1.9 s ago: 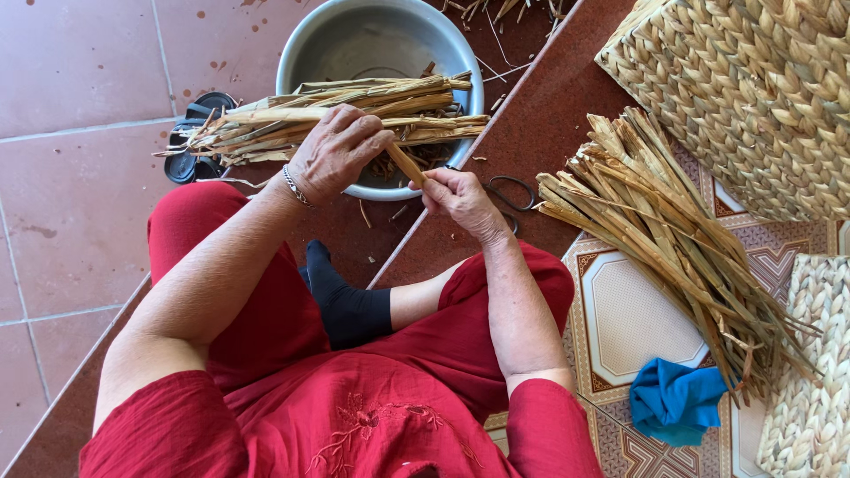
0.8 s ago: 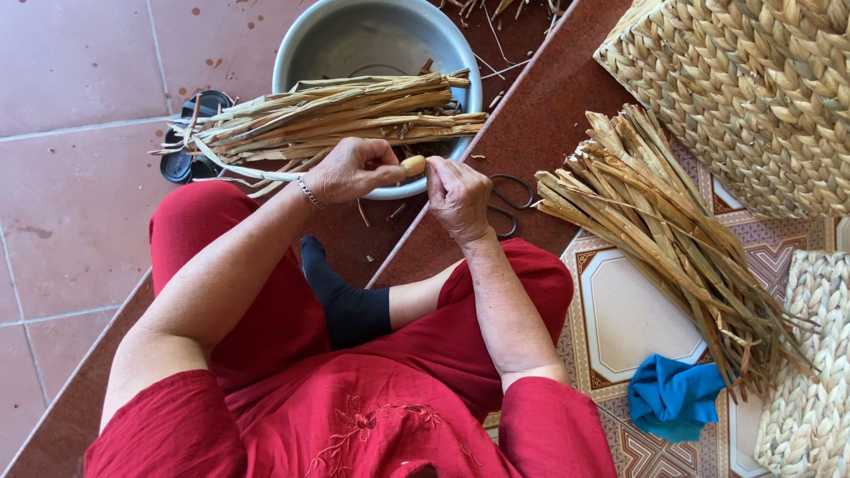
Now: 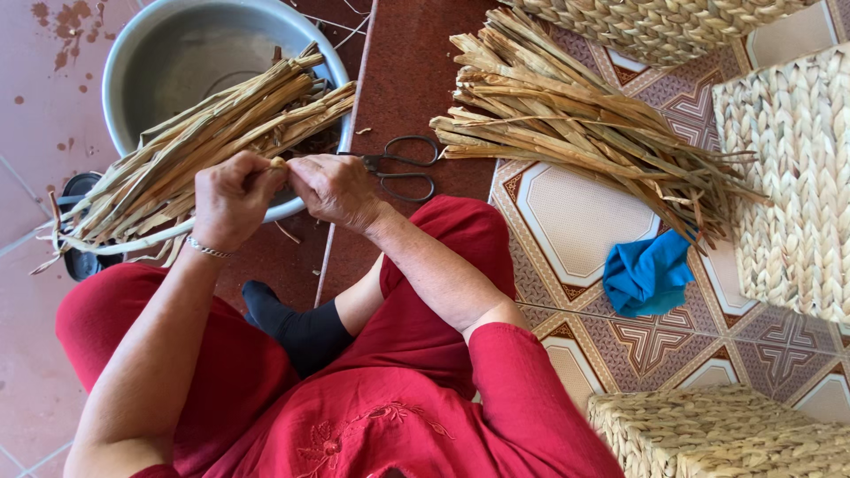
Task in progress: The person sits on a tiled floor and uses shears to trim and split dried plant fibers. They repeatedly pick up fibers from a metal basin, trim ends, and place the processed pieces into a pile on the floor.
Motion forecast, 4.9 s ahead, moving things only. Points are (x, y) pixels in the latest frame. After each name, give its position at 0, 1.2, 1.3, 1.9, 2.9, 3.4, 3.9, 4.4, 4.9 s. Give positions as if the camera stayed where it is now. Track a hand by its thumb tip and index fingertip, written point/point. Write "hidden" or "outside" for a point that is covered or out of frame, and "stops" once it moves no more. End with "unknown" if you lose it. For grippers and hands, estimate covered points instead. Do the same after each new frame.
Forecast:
long dried plant stalk: (186, 228) (195, 181) (224, 189) (214, 205) (260, 225) (283, 210) (225, 155) (160, 152) (204, 177)
left hand: (285, 171)/(275, 169) (276, 167)/(278, 166) (286, 172)/(290, 171) (285, 161)/(284, 164) (310, 176)/(307, 144) (326, 161)/(316, 157) (241, 156)/(231, 144) (118, 160)/(106, 118) (297, 162)/(293, 157)
right hand: (291, 170)/(290, 161) (346, 134)/(340, 130) (341, 131)/(333, 126) (329, 141)/(326, 141) (326, 149)/(325, 145) (325, 155)/(326, 150) (376, 102)/(374, 93) (356, 127)/(357, 113) (328, 165)/(317, 143)

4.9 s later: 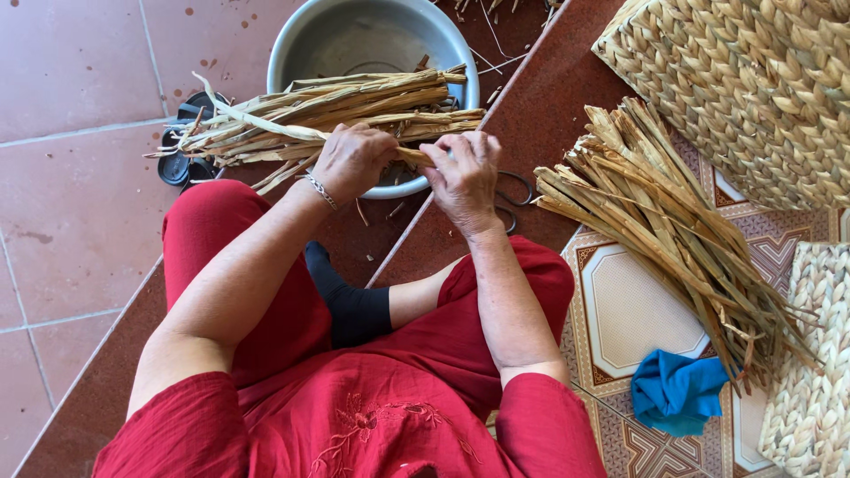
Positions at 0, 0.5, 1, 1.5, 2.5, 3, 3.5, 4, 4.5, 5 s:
black metal shears: (499, 197) (499, 197) (499, 197) (481, 192) (498, 172) (497, 178) (449, 184) (713, 268) (718, 350) (663, 211)
long dried plant stalk: (316, 135) (526, 40) (350, 134) (320, 132) (302, 168) (300, 170) (359, 210) (567, 217) (669, 261) (706, 255)
left hand: (396, 155)/(394, 150) (356, 107)/(356, 95) (357, 60)/(361, 55) (349, 92)/(360, 91) (335, 134)/(343, 135) (338, 139)/(345, 135) (393, 178)/(402, 156) (388, 211)/(391, 200) (540, 160)/(544, 152) (531, 158)/(544, 123)
right hand: (422, 169)/(424, 147) (578, 156)/(579, 147) (382, 239)/(376, 226) (492, 176)/(501, 167) (513, 166)/(492, 137) (487, 154)/(479, 149) (413, 153)/(415, 145) (682, 224)/(675, 228) (727, 328)/(707, 326) (615, 190)/(625, 193)

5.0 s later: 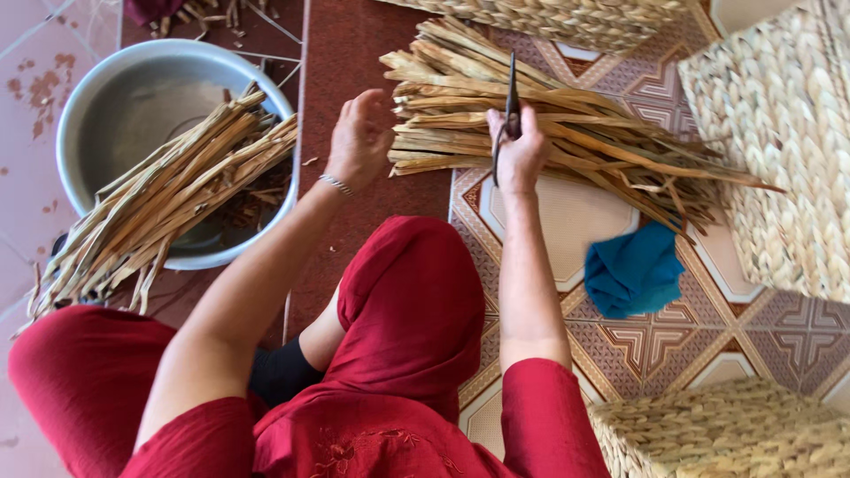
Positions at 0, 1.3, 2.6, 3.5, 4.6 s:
black metal shears: (510, 117) (357, 131) (282, 190) (286, 189) (391, 124)
long dried plant stalk: hidden (224, 225) (213, 264) (250, 262) (232, 135)
left hand: (392, 126)/(381, 88) (270, 180)/(276, 181) (263, 152)/(268, 152) (261, 153)/(269, 156) (238, 149)/(232, 133)
right hand: (489, 111)/(501, 108) (334, 139)/(342, 123) (267, 201)/(275, 161) (275, 192)/(285, 172) (384, 102)/(375, 111)

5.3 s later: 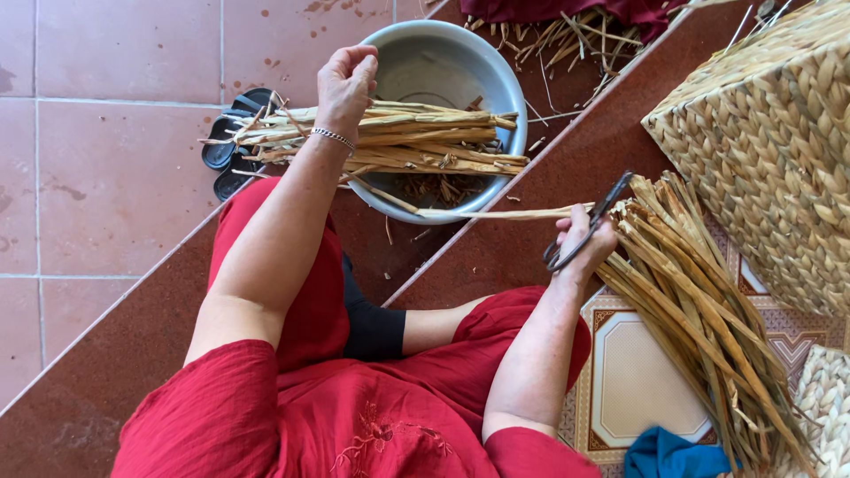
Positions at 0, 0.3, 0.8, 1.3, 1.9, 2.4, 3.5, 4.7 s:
black metal shears: (591, 220) (602, 227) (583, 222) (479, 201) (453, 217) (419, 200) (649, 305) (538, 184)
long dried plant stalk: (432, 214) (436, 155) (406, 210) (392, 232) (388, 224) (381, 171) (669, 304) hidden
left hand: (376, 49)/(378, 44) (420, 163)/(390, 201) (346, 69)/(365, 70) (437, 164)/(438, 161) (389, 108)/(398, 118) (312, 60)/(330, 71) (386, 101)/(389, 96) (421, 184)/(422, 176)
right hand: (578, 206)/(578, 210) (598, 209)/(587, 214) (572, 200)/(597, 206) (473, 194)/(467, 178) (425, 227)/(444, 203) (419, 201)/(426, 192) (709, 330)/(693, 312) (525, 165)/(531, 159)

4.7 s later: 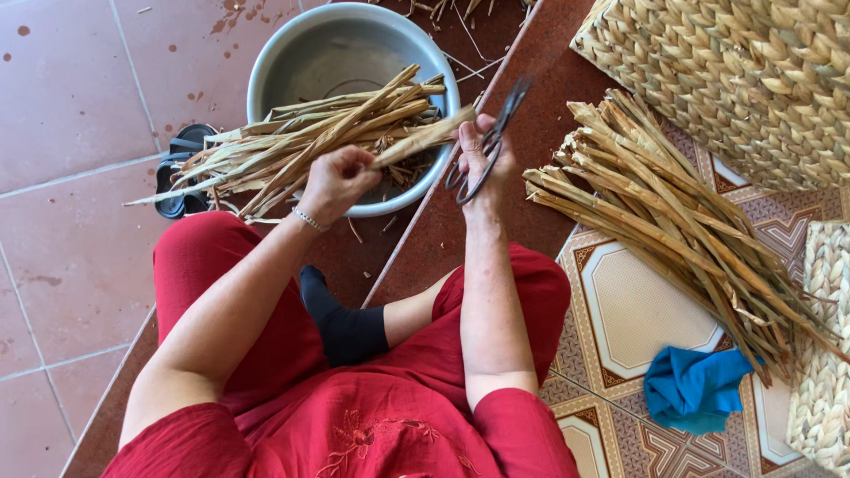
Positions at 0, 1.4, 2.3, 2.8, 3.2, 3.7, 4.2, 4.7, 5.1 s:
black metal shears: (489, 141) (420, 173) (412, 177) (422, 166) (459, 154) (523, 153) (535, 159) (428, 166) (430, 164)
long dried plant stalk: (361, 166) (351, 220) (345, 223) (347, 224) (382, 186) (361, 135) (370, 184) (359, 201) (356, 202)
left hand: (376, 174)/(375, 166) (393, 131)/(398, 130) (387, 136)/(391, 138) (394, 145)/(398, 146) (404, 169)/(401, 134) (240, 75)/(262, 73) (271, 72)/(282, 74) (363, 129)/(358, 127) (362, 123)/(362, 122)
right hand: (468, 125)/(475, 117) (401, 172)/(414, 138) (396, 169)/(409, 165) (413, 158)/(407, 166) (444, 142)/(443, 154) (512, 133)/(502, 143) (514, 143)/(541, 141) (417, 166)/(414, 142) (414, 162)/(417, 161)

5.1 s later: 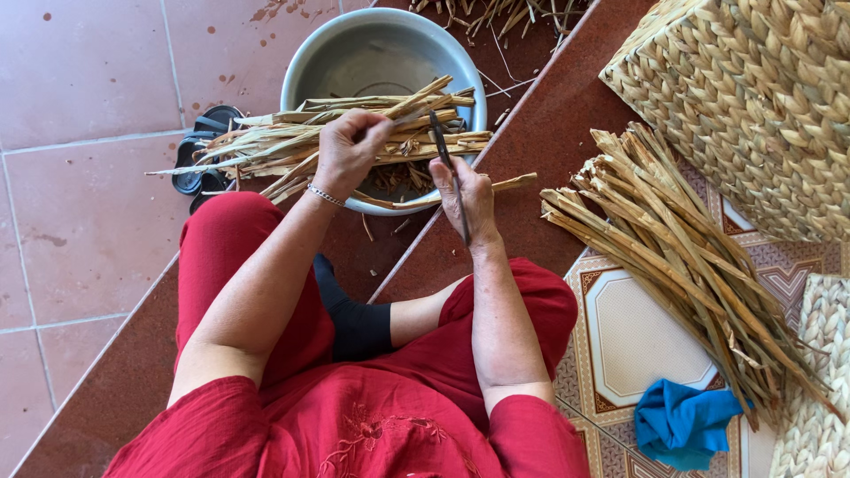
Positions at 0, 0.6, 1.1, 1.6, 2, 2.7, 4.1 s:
black metal shears: (449, 173) (382, 194) (674, 223) (685, 274) (701, 261) (511, 169) (447, 185)
long dried plant stalk: (372, 200) (332, 177) (681, 200) (683, 252) hidden hidden hidden
long dried plant stalk: hidden hidden hidden hidden (347, 132) (364, 154) (372, 193)
left hand: (389, 124)/(388, 124) (226, 53)/(252, 55) (222, 59)/(253, 50) (321, 90)/(328, 85) (379, 148)/(378, 135) (393, 146)/(391, 143) (419, 150)/(424, 148)
right hand: (434, 168)/(436, 168) (386, 194)/(385, 178) (701, 201)/(689, 196) (705, 255)/(698, 255) (700, 231)/(695, 241) (492, 157)/(497, 152) (432, 178)/(434, 158)

